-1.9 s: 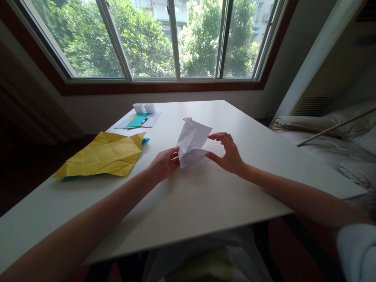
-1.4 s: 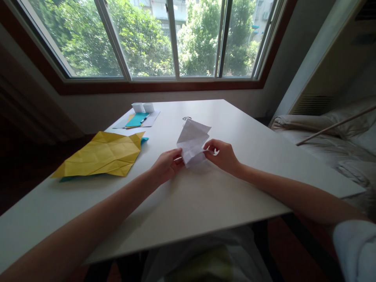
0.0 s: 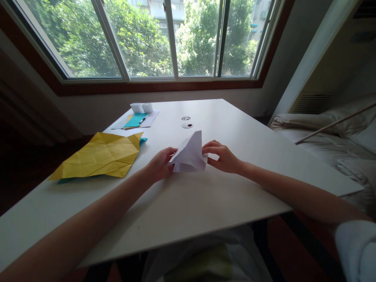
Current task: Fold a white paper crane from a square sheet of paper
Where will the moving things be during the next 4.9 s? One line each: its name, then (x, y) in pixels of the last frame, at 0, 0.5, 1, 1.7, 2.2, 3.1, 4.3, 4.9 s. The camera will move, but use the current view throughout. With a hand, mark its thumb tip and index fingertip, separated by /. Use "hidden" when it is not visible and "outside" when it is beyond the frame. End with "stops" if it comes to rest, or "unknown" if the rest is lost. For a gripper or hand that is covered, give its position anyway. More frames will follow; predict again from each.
white origami paper: (190, 154) (189, 154) (188, 155) (191, 159) (190, 157) (197, 160) (202, 162) (198, 164)
left hand: (178, 152)/(182, 151) (179, 148)/(184, 149) (180, 150)/(177, 148) (185, 152)/(177, 142) (182, 148)/(178, 147) (186, 160)/(190, 158) (195, 184)/(202, 175) (193, 188)/(204, 175)
right hand: (204, 159)/(199, 158) (214, 136)/(200, 149) (209, 139)/(203, 143) (204, 152)/(204, 137) (201, 159)/(202, 140) (206, 162)/(202, 154) (211, 159)/(203, 156) (205, 168)/(197, 155)

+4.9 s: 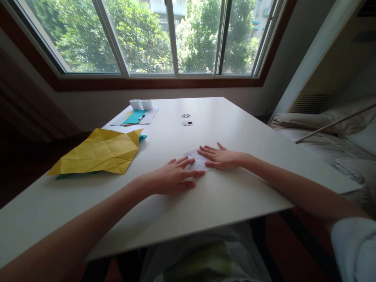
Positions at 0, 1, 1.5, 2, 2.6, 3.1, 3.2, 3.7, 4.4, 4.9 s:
white origami paper: (199, 161) (193, 155) (192, 154) (199, 159) (203, 159) (203, 161) (203, 162) (202, 164) stops
left hand: (194, 185)/(205, 172) (188, 173)/(194, 163) (183, 173)/(178, 157) (201, 184)/(203, 168) (198, 177)/(198, 163) (200, 182)/(205, 169) (200, 182)/(204, 169) (200, 181)/(199, 171) (200, 184)/(209, 172) (201, 184)/(208, 172)
right hand: (205, 165)/(197, 152) (203, 169)/(195, 166) (203, 166)/(198, 162) (207, 161)/(205, 157) (208, 155)/(208, 147) (210, 156)/(207, 149) (211, 156)/(206, 152) (211, 165)/(205, 165) (207, 164)/(205, 154) (198, 155)/(200, 148)

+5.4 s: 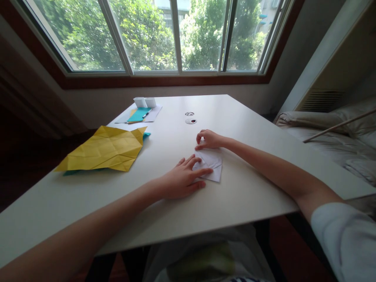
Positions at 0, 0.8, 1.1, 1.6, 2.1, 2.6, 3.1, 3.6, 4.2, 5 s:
left hand: (205, 184)/(213, 171) (205, 184)/(213, 171) (203, 177)/(207, 164) (202, 170)/(205, 171) (195, 167)/(196, 166) (195, 180)/(197, 167) (196, 173)/(198, 166) (194, 171)/(198, 163) (193, 171)/(198, 163) (201, 170)/(201, 163)
right hand: (195, 150)/(199, 144) (216, 167)/(213, 155) (214, 161)/(210, 162) (207, 164)/(198, 160) (207, 162)/(201, 161) (208, 162)/(201, 161) (209, 161)/(201, 161) (222, 160)/(210, 156) (220, 163)/(211, 162) (210, 155)/(208, 155)

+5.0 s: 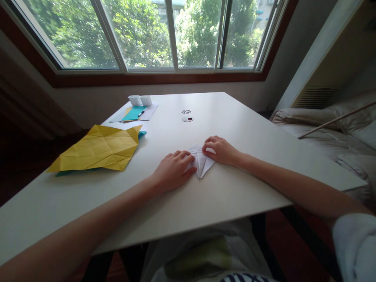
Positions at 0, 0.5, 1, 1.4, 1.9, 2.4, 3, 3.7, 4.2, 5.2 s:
left hand: (195, 167)/(195, 161) (196, 168)/(195, 161) (195, 168)/(196, 161) (195, 168)/(196, 164) (196, 177)/(205, 172) (189, 170)/(198, 169) (192, 173)/(201, 163) (177, 165)/(183, 163) (184, 155)/(182, 157) (184, 159)/(185, 160)
right hand: (205, 152)/(203, 153) (201, 165)/(202, 160) (201, 176)/(201, 164) (206, 166)/(201, 163) (206, 161)/(196, 161) (207, 157)/(199, 156) (206, 159)/(206, 158) (206, 158)/(202, 155) (202, 158)/(198, 153) (204, 153)/(204, 155)

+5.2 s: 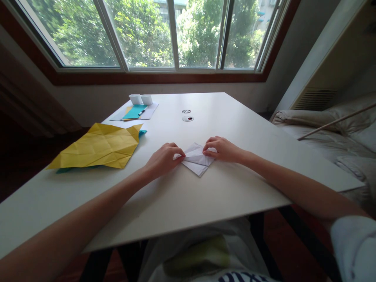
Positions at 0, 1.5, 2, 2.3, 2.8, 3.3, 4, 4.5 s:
white origami paper: (198, 158) (200, 154) (197, 147) (195, 147) (196, 146) (197, 144) (195, 158) (197, 158)
left hand: (184, 157)/(185, 159) (188, 153)/(185, 153) (186, 146)/(182, 146) (185, 145)/(181, 141) (184, 144)/(181, 141) (180, 144)/(180, 143) (179, 162)/(185, 162) (184, 165)/(190, 166)
right hand: (204, 152)/(203, 154) (204, 141)/(206, 140) (204, 137)/(209, 136) (202, 140)/(201, 138) (203, 144)/(201, 139) (208, 144)/(207, 143) (207, 169)/(203, 159) (212, 155)/(200, 157)

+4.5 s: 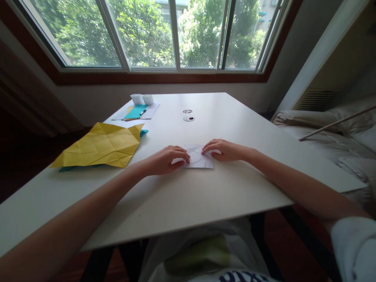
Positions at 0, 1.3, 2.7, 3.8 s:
left hand: (186, 165)/(192, 166) (190, 169)/(198, 168) (187, 176)/(199, 177) (187, 175)/(200, 176)
right hand: (213, 155)/(202, 156) (207, 153)/(206, 151) (206, 150)/(209, 139) (206, 149)/(208, 142)

